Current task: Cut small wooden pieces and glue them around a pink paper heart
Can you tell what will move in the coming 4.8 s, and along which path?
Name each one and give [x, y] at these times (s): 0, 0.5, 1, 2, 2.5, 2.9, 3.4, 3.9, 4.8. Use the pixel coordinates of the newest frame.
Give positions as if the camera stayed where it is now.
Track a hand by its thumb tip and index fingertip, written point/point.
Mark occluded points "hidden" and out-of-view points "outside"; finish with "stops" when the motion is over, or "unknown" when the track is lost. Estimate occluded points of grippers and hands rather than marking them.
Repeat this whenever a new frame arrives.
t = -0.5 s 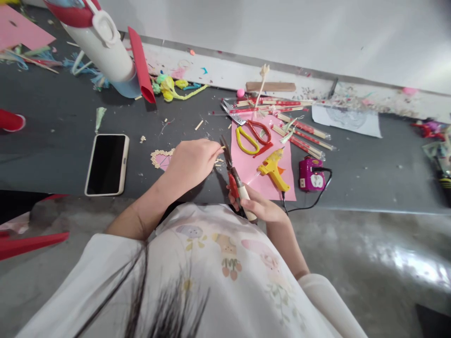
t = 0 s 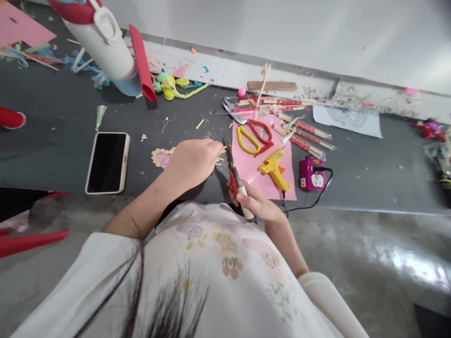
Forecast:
red and cream handled pruning shears: [233, 174] [230, 172] [236, 169] [232, 170] [232, 171] [240, 166] [235, 171] stops
long thin wooden stick: [206, 151] [203, 149] [204, 139] [204, 139] [204, 139] [204, 139] [209, 143] [210, 144] [211, 148]
left hand: [221, 151]/[215, 156] [219, 148]/[216, 152] [241, 181]/[233, 180] [243, 184]/[235, 171] [243, 186]/[234, 172] [241, 176]/[235, 169] [224, 143]/[217, 149] [224, 140]/[220, 145] [225, 146]/[214, 156]
right hand: [235, 195]/[229, 189] [229, 189]/[227, 188] [232, 184]/[229, 182] [228, 190]/[224, 171] unknown

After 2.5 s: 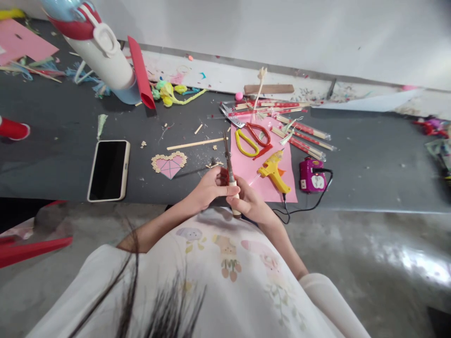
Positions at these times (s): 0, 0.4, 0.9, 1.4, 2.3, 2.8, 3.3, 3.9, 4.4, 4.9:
red and cream handled pruning shears: [231, 176] [239, 170] [235, 175] [236, 173] [236, 175] [236, 176] [233, 175] [238, 169] [233, 171] [230, 169]
long thin wooden stick: [196, 144] [196, 144] [207, 149] [208, 150] [209, 154] [208, 155] [205, 153] [204, 140] stops
left hand: [242, 191]/[233, 176] [240, 181]/[234, 173] [222, 148]/[215, 154] [222, 145]/[219, 150] [223, 151]/[213, 161] [222, 154]/[211, 162] [220, 152]/[210, 159] [237, 174]/[234, 171] [246, 180]/[237, 181] [245, 191]/[237, 182]

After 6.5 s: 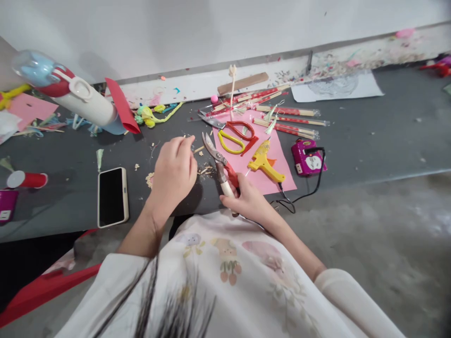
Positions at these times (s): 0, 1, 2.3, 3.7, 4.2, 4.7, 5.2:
red and cream handled pruning shears: [223, 170] [223, 170] [240, 163] [144, 150] [148, 149] stops
long thin wooden stick: [183, 157] [194, 163] hidden [193, 155] stops
tiny cut wooden piece: hidden hidden [206, 159] [144, 174] [152, 163] [169, 151] [190, 152]
left hand: [194, 156]/[199, 146] [204, 159]/[200, 171] [203, 159]/[203, 161] [140, 176]/[149, 177] [148, 165]/[156, 168] [163, 154]/[172, 155] [183, 157]/[189, 161]
right hand: [221, 197]/[233, 187] [229, 197]/[227, 191] [247, 185]/[253, 180] [159, 154]/[159, 148] [153, 134]/[146, 126] [178, 146]/[173, 132] [198, 151]/[198, 139]

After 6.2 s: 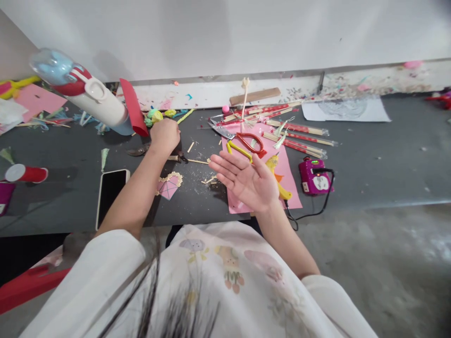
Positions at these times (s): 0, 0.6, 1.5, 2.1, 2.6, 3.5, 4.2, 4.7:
tiny cut wooden piece: hidden hidden [225, 173] [227, 190] [234, 186] [236, 169] hidden hidden
small wooden flower cluster: [209, 160] [209, 160] [209, 160] [209, 160] [209, 160] [209, 161] [223, 175] [226, 175]
left hand: [178, 131]/[176, 131] [178, 131]/[179, 131] [225, 176]/[223, 174] [232, 191]/[227, 198] [206, 164]/[207, 161] [209, 160]/[209, 159] [226, 175]/[219, 171] [229, 176]/[224, 171]
right hand: [253, 149]/[221, 154] [231, 177]/[227, 168] [279, 165]/[247, 158] [230, 192]/[225, 191] [237, 190]/[234, 187] [239, 172]/[235, 170] [266, 185]/[276, 176] [273, 183]/[277, 176]

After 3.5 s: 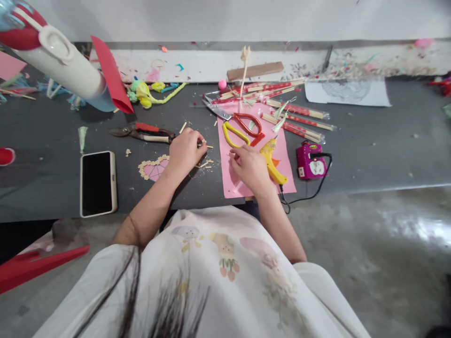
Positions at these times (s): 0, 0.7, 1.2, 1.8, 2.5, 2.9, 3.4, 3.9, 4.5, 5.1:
yellow hot glue gun: [269, 160] [270, 160] [271, 160] [304, 163] [274, 177] [275, 178] [275, 179] [268, 176] [268, 175] [275, 176]
small wooden flower cluster: [203, 143] [218, 157] [222, 157] [226, 153] [226, 157] [228, 157] [228, 156] stops
left hand: [202, 143]/[203, 142] [221, 159]/[214, 154] [225, 159]/[219, 154] [227, 156]/[223, 150] [225, 160]/[223, 152] [228, 163]/[225, 152] [227, 158]/[224, 152] [229, 157]/[225, 153] [231, 157]/[225, 154] [233, 155]/[227, 152]
right hand: [234, 156]/[230, 154] [262, 170]/[272, 160] [268, 168]/[273, 160] [278, 173]/[275, 164] [264, 193]/[249, 189] [265, 194]/[251, 189] [263, 193]/[249, 189] [257, 188]/[248, 190] [257, 187]/[251, 193] [258, 187]/[251, 192]

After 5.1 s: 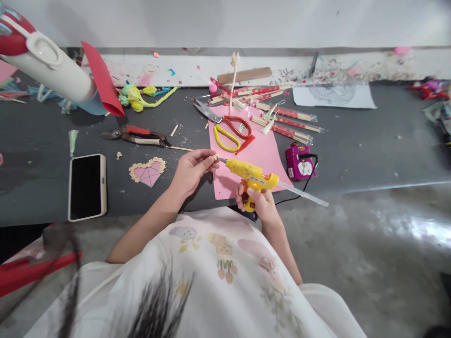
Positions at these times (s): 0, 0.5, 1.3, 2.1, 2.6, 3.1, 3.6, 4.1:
yellow hot glue gun: [252, 177] [261, 177] [259, 165] stops
tiny cut wooden piece: hidden hidden hidden hidden [226, 155] [217, 160] stops
right hand: [246, 188]/[240, 193] [251, 186]/[241, 186] [262, 175]/[265, 164] [243, 153]/[238, 156] [229, 156]/[227, 160] [221, 160]/[219, 162] [220, 161]/[219, 165] [221, 160]/[218, 161]

